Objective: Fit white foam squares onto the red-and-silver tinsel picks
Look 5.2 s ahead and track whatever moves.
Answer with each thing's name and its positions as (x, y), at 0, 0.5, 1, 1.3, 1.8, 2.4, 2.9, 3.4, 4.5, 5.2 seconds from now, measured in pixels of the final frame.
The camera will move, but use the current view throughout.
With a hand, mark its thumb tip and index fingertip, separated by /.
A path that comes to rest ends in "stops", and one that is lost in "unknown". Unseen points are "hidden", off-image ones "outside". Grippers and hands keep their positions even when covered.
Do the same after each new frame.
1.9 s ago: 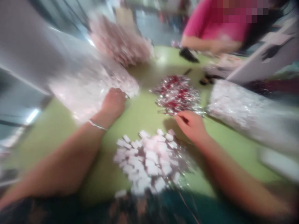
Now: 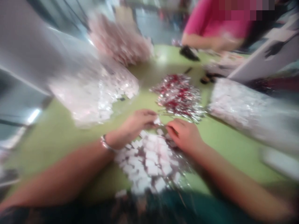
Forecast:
white foam square: (157, 120) (161, 125) hidden hidden hidden hidden hidden hidden hidden hidden
white foam square: hidden hidden hidden (132, 97) (131, 101) (157, 120) (158, 116) (164, 125) hidden hidden
red-and-silver tinsel pick: hidden hidden hidden (179, 113) (175, 120) (169, 125) (169, 121) (171, 127) hidden hidden
left hand: (160, 119)/(159, 117) (162, 125)/(163, 125) (131, 99)/(134, 100) (132, 99)/(134, 101) (131, 103)/(133, 101) (159, 117)/(160, 117) (161, 121)/(163, 107) (161, 126)/(174, 119) (133, 99)/(135, 94) (129, 106)/(138, 99)
right hand: (169, 127)/(167, 129) (168, 126)/(167, 130) (171, 120)/(168, 124) (179, 115)/(177, 115) (178, 122)/(176, 124) (170, 125)/(169, 127) (174, 124)/(171, 126) (171, 129)/(171, 133) (178, 116)/(176, 119) (170, 119)/(167, 118)

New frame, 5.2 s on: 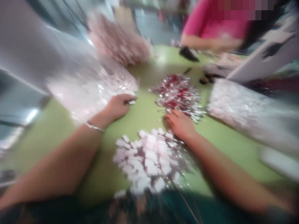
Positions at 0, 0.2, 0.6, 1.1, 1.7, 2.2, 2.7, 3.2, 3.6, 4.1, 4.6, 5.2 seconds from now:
white foam square: (132, 102) (131, 97) (130, 103) (150, 113) (159, 120) (157, 118) (157, 120) (161, 124) (156, 132) hidden hidden hidden
red-and-silver tinsel pick: (166, 116) (166, 118) (172, 120) (170, 123) (165, 127) (163, 128) (164, 128) (166, 127) (164, 135) hidden hidden hidden
white foam square: hidden hidden hidden hidden hidden hidden hidden hidden hidden (131, 98) (126, 98) (158, 118)
red-and-silver tinsel pick: hidden hidden hidden hidden hidden hidden hidden hidden hidden (179, 114) (175, 120) (167, 126)
left hand: (128, 106)/(137, 99) (129, 100)/(132, 97) (131, 107)/(133, 102) (153, 109)/(153, 110) (159, 114)/(162, 117) (158, 119)/(157, 117) (159, 119)/(161, 117) (164, 126)/(160, 124) (138, 99)/(140, 95) (130, 99)/(133, 99) (125, 102)/(127, 103) (158, 118)/(159, 115)
right hand: (169, 119)/(166, 118) (171, 122)/(169, 121) (174, 122)/(170, 122) (170, 125)/(170, 131) (167, 126)/(174, 138) (167, 131)/(167, 136) (167, 129)/(168, 135) (168, 128)/(168, 134) (162, 135)/(162, 140) (179, 117)/(179, 119) (178, 121)/(175, 122) (170, 128)/(170, 134)

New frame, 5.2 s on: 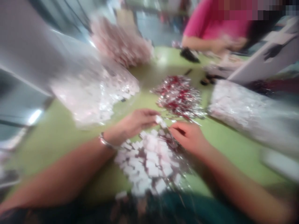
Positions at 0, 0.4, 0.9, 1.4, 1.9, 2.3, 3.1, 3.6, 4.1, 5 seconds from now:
white foam square: (159, 119) (159, 120) (158, 121) (163, 126) (163, 126) (164, 126) hidden hidden hidden hidden
white foam square: hidden hidden hidden hidden hidden hidden (125, 96) (133, 102) (140, 103) (165, 126)
red-and-silver tinsel pick: hidden hidden hidden hidden hidden hidden (172, 115) (173, 120) (173, 122) (170, 127)
left hand: (159, 119)/(160, 116) (159, 120)/(162, 116) (159, 124)/(159, 118) (163, 126)/(163, 123) (165, 129)/(167, 126) (164, 127)/(168, 125) (122, 95)/(127, 94) (133, 104)/(135, 101) (142, 106)/(140, 104) (164, 126)/(164, 125)
right hand: (171, 130)/(171, 135) (170, 131)/(170, 137) (172, 130)/(172, 137) (170, 131)/(176, 140) (169, 129)/(174, 137) (167, 129)/(168, 136) (173, 118)/(172, 120) (176, 122)/(173, 122) (174, 126)/(177, 133) (168, 130)/(173, 138)

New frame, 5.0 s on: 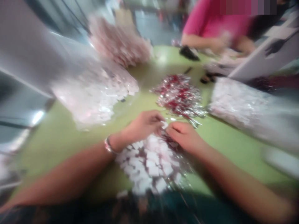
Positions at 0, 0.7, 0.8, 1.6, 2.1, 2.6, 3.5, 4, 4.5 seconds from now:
white foam square: hidden hidden (123, 97) (150, 110) (154, 114) (160, 120) (161, 127) (169, 131) hidden
red-and-silver tinsel pick: hidden hidden (178, 114) (187, 115) (184, 113) (170, 122) (166, 127) (176, 132) hidden
clear plastic bag of foam squares: (90, 84) (90, 84) (90, 84) (90, 84) (90, 84) (90, 84) (90, 84) (90, 84) (95, 77)
left hand: (163, 126)/(164, 124) (122, 99)/(122, 101) (122, 100)/(123, 101) (153, 112)/(152, 107) (156, 116)/(155, 112) (162, 123)/(160, 118) (164, 129)/(163, 126) (127, 95)/(120, 88) (123, 92)/(111, 84)
right hand: (167, 129)/(173, 137) (181, 118)/(179, 119) (181, 117)/(180, 120) (186, 114)/(184, 116) (187, 111)/(185, 113) (174, 122)/(172, 124) (168, 127)/(168, 132) (176, 132)/(177, 137) (173, 140)/(172, 143)

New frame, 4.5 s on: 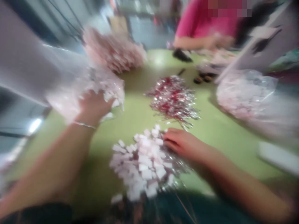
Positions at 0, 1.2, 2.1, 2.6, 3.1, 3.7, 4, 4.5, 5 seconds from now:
white foam square: hidden (134, 124) (138, 118) (145, 116) (152, 119) (158, 125) (157, 124) hidden hidden
red-and-silver tinsel pick: hidden hidden (167, 116) (165, 118) (162, 124) (164, 126) (162, 125) hidden hidden
clear plastic bag of foam squares: (84, 86) (82, 92) stops
left hand: (116, 97)/(105, 90) (132, 124)/(133, 124) (137, 120)/(140, 118) (146, 120)/(147, 115) (152, 121)/(152, 117) (155, 126)/(157, 124) (157, 128)/(158, 124) (143, 113)/(142, 112) (143, 110)/(142, 107)
right hand: (165, 141)/(165, 145) (175, 114)/(174, 115) (169, 118)/(168, 120) (167, 120)/(168, 122) (163, 125)/(162, 128) (163, 127)/(168, 134) (162, 125)/(164, 133) (175, 121)/(178, 131) (175, 115)/(174, 117)

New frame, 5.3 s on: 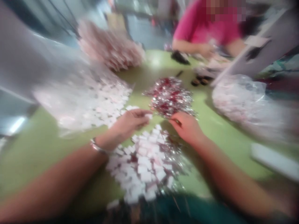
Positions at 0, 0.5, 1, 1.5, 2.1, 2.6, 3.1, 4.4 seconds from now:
white foam square: (149, 116) (152, 119) (151, 118) (155, 124) (156, 127) hidden hidden hidden
red-and-silver tinsel pick: (172, 120) (181, 113) (167, 125) (164, 129) (161, 131) hidden hidden hidden
white foam square: hidden (135, 108) (135, 108) (135, 108) (135, 108) (137, 109) (143, 111) (156, 125)
red-and-silver tinsel pick: hidden hidden hidden hidden hidden hidden (176, 116) (164, 131)
left hand: (151, 119)/(151, 114) (153, 123)/(154, 116) (154, 121)/(154, 111) (155, 126)/(160, 120) (158, 130)/(158, 128) (134, 110)/(139, 109) (144, 113)/(146, 109) (155, 125)/(159, 122)
right hand: (172, 121)/(171, 123) (183, 112)/(179, 113) (169, 126)/(166, 130) (167, 131)/(166, 136) (161, 133)/(162, 139) (175, 119)/(174, 124) (177, 117)/(176, 118) (166, 131)/(167, 140)

